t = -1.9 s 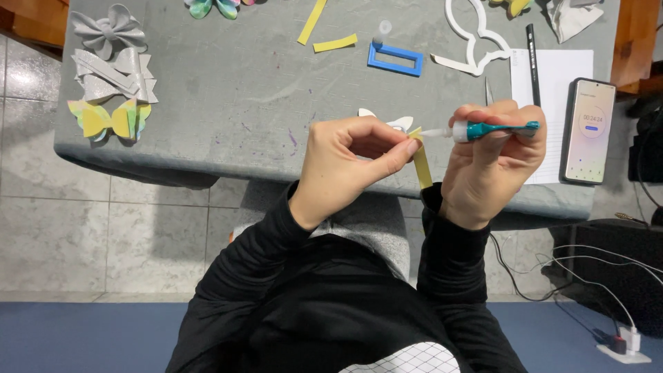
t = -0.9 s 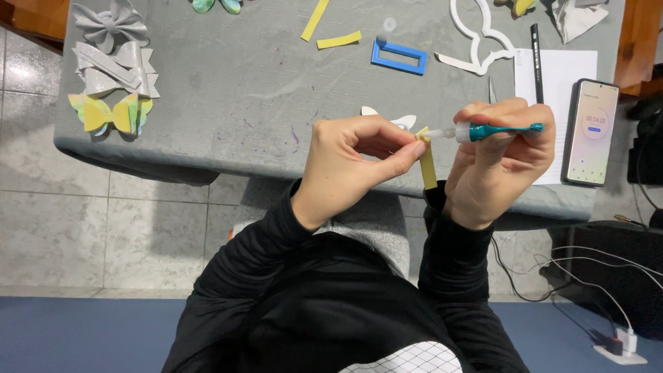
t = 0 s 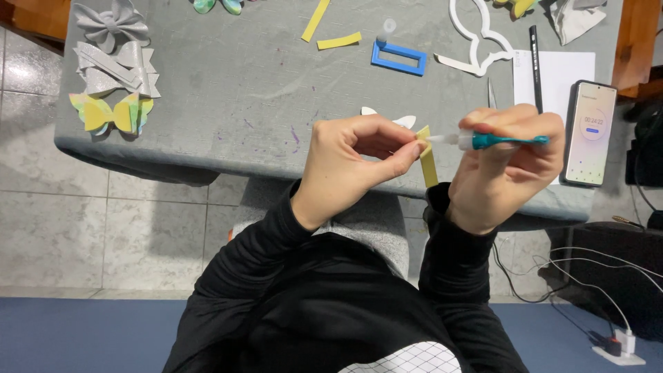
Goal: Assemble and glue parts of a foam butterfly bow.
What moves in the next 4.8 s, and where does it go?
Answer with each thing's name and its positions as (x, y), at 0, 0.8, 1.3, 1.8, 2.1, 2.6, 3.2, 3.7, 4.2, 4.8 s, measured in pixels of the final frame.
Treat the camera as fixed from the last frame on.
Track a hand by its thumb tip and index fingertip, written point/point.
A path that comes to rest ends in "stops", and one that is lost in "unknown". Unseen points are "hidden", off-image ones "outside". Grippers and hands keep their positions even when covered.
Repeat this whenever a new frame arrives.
teal glue bottle: (488, 140) (480, 62) (411, 10) (405, 11) stops
yellow foam strip: (427, 159) (400, 143) (368, 128) (390, 116) (416, 122) (457, 112) (437, 112) (438, 101) (486, 123) (450, 138)
foam butterfly bow with white hair tie: (390, 118) (390, 118) (390, 118) (390, 118) (390, 118) (394, 130) (402, 134) (413, 134) (421, 128) (422, 125)
left hand: (423, 149)/(417, 146) (393, 137)/(392, 129) (362, 124)/(361, 116) (381, 108)/(382, 103) (414, 110)/(415, 102) (375, 146)/(375, 121) (409, 167)/(403, 124) (407, 158)/(407, 140) (409, 141)/(415, 123) (408, 136)/(415, 109)
right hand: (500, 140)/(501, 135) (479, 54)/(482, 52) (409, 8)/(410, 3) (451, 26)/(465, 24) (424, 119)/(411, 114) (459, 123)/(461, 118) (420, 124)/(440, 102) (414, 120)/(437, 89) (481, 131)/(497, 119) (428, 130)/(457, 125)

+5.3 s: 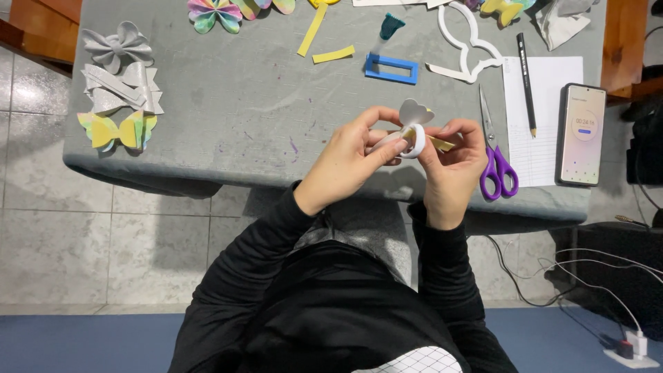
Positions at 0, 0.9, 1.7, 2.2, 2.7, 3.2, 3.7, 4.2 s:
yellow foam strip: (436, 143) (440, 144) (433, 140) (429, 137) (403, 131) (397, 130) stops
foam butterfly bow with white hair tie: (409, 131) (417, 128) (406, 125) (407, 124) (381, 115) (375, 115) (371, 112) (370, 112)
left hand: (399, 143)/(402, 120) (416, 141)/(406, 129) (408, 134)/(406, 128) (404, 131)/(402, 127) (384, 122)/(381, 119) (378, 124)/(374, 119) (376, 120)/(373, 114) (375, 120)/(372, 112)
right hand: (415, 132)/(445, 135) (415, 132)/(447, 141) (418, 134)/(444, 133) (418, 131)/(440, 129) (443, 124)/(425, 129) (390, 135)/(389, 145) (388, 138)/(387, 141) (387, 139)/(386, 140)

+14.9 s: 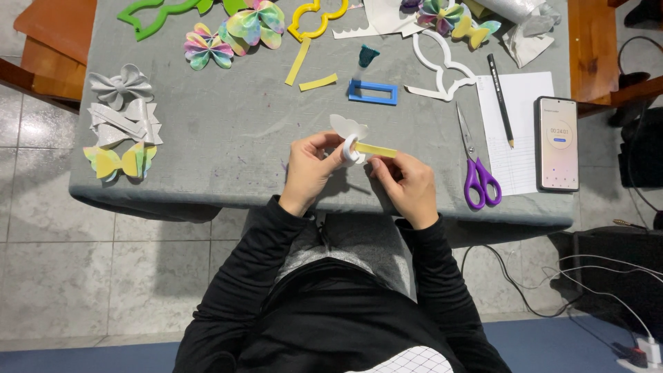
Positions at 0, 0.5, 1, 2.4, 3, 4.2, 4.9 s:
right hand: (371, 159)/(371, 162) (371, 160)/(372, 162) (372, 159)/(372, 164) (372, 158)/(372, 162) (372, 158)/(372, 163) (371, 159)/(373, 166) (383, 160)/(370, 142)

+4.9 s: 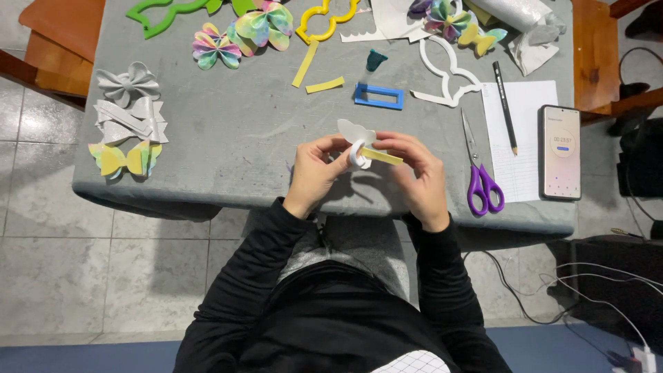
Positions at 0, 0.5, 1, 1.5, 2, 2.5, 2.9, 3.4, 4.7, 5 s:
yellow foam strip: (380, 156) (386, 150) (377, 138) (368, 130) (362, 153) (363, 154) (364, 160) (373, 164) (395, 148) (395, 152)
foam butterfly bow with white hair tie: (357, 144) (358, 146) (363, 151) (372, 149) (379, 172) (375, 174) (383, 164) (391, 164) (405, 146) (404, 149)
left hand: (362, 151)/(359, 142) (363, 154)/(361, 144) (365, 158)/(365, 150) (370, 156)/(365, 152) (375, 170)/(372, 168) (376, 173)/(369, 159) (379, 166)/(377, 156) (385, 162)/(385, 160) (403, 185)/(399, 155) (407, 187)/(397, 160)
right hand: (389, 162)/(375, 144) (370, 150)/(373, 148) (371, 149)/(392, 131) (376, 156)/(380, 149) (379, 170)/(381, 164) (379, 175)/(381, 165) (388, 164)/(385, 157) (392, 162)/(392, 155) (404, 162)/(432, 166) (397, 160)/(429, 157)

